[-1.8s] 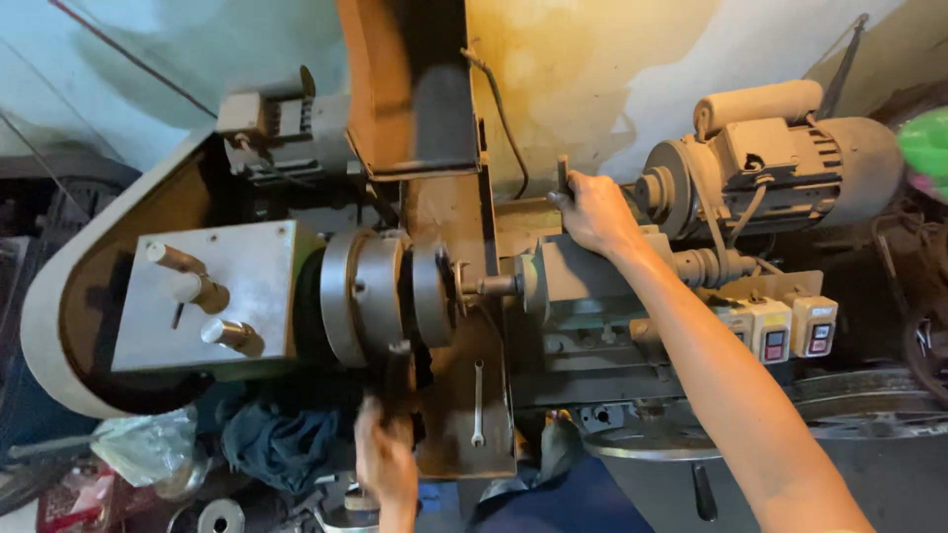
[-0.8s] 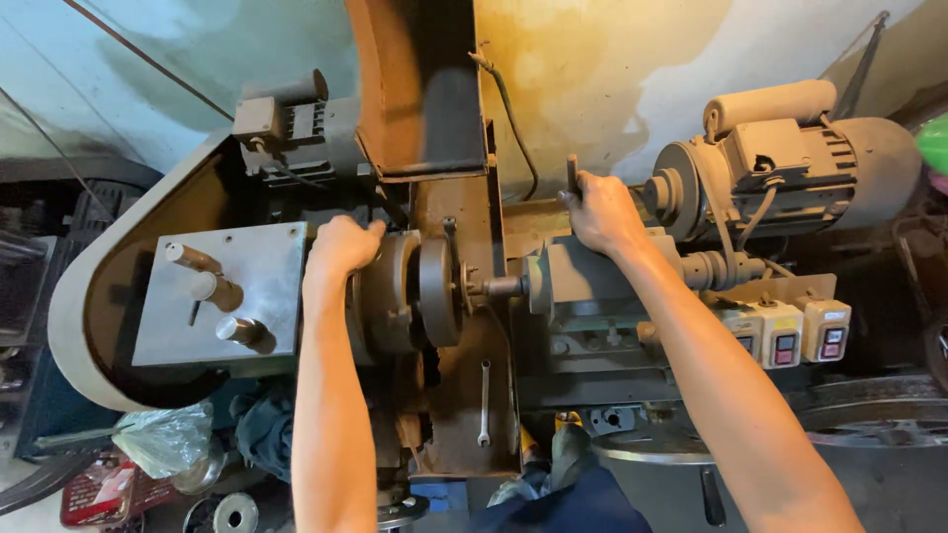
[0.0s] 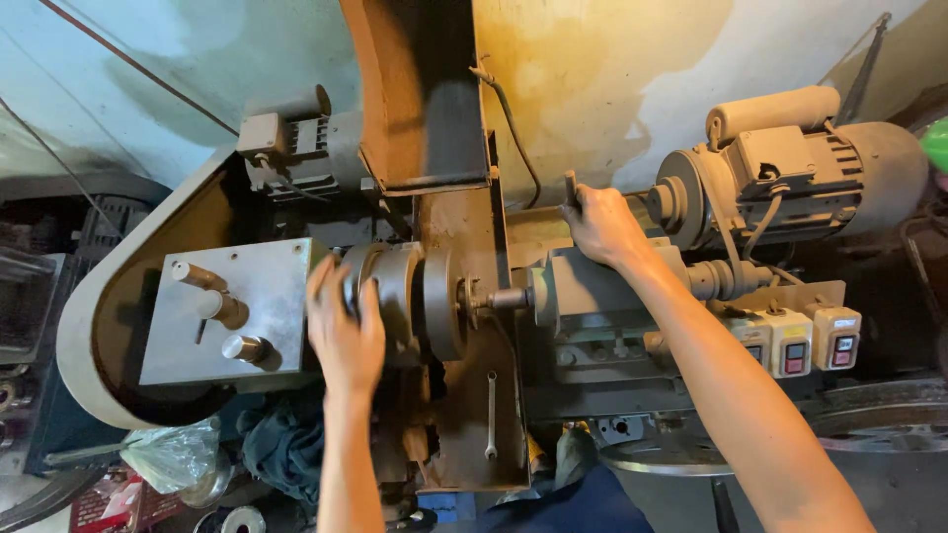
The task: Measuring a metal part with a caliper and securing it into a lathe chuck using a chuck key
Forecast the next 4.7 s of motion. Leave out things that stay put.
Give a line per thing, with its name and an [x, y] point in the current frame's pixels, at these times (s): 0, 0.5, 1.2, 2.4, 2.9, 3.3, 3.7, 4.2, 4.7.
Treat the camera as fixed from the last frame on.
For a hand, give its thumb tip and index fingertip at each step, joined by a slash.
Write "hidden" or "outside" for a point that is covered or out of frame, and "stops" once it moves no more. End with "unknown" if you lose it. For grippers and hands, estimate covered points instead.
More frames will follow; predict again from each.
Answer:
T-handle chuck key: [572, 201] [484, 184] [559, 206] [559, 210] [477, 199] [463, 198] [461, 209] [581, 205] [573, 197]
left hand: [370, 289]/[345, 274] [376, 249]/[356, 266] [371, 343]/[340, 333] [380, 341]/[343, 326] [381, 247]/[361, 267] [376, 251]/[357, 268] [378, 253]/[355, 264] [394, 383]/[367, 365] [382, 246]/[360, 240]
right hand: [568, 207]/[576, 213] [476, 182]/[477, 189] [552, 209]/[567, 225] [553, 215]/[567, 227] [467, 176]/[473, 199] [452, 184]/[458, 208] [448, 191]/[456, 222] [572, 206]/[582, 210] [568, 207]/[579, 212]

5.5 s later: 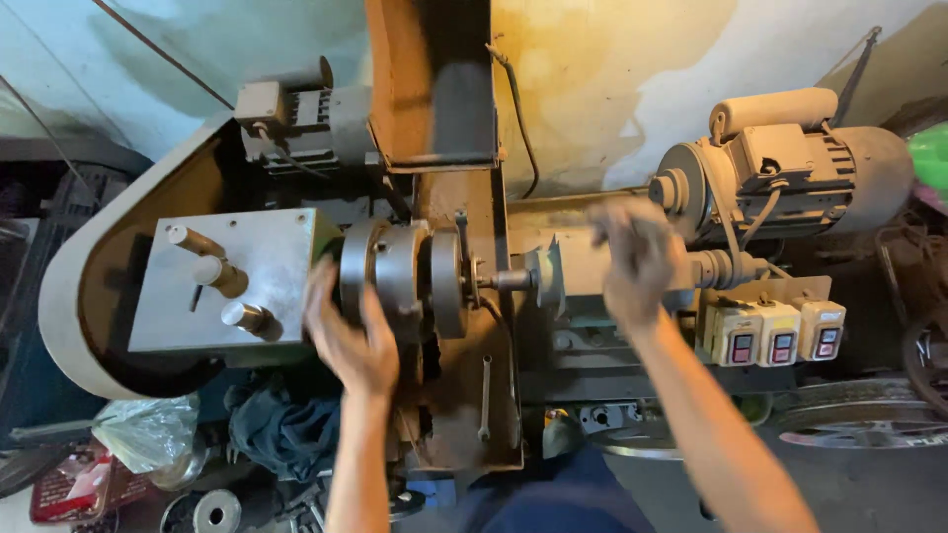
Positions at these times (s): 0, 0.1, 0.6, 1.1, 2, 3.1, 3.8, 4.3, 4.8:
T-handle chuck key: [610, 225] [573, 314] hidden hidden hidden hidden hidden hidden hidden
small silver wrench: [484, 398] [484, 398] [484, 398] [479, 408] [481, 286] [482, 289] [484, 305] [481, 292] [466, 411]
left hand: [367, 284]/[330, 270] [377, 239]/[352, 230] [382, 214]/[361, 232] [381, 218]/[360, 231] [381, 218]/[359, 226] [377, 235]/[355, 233] [381, 282]/[349, 265] [374, 254]/[352, 242] [373, 221]/[350, 223]
right hand: [604, 219]/[600, 241] [569, 308]/[567, 339] [496, 389]/[494, 392] [468, 373]/[474, 362] [482, 298]/[486, 296] [486, 304]/[485, 299] [492, 303]/[492, 297] [487, 305]/[486, 300] [484, 364]/[491, 353]

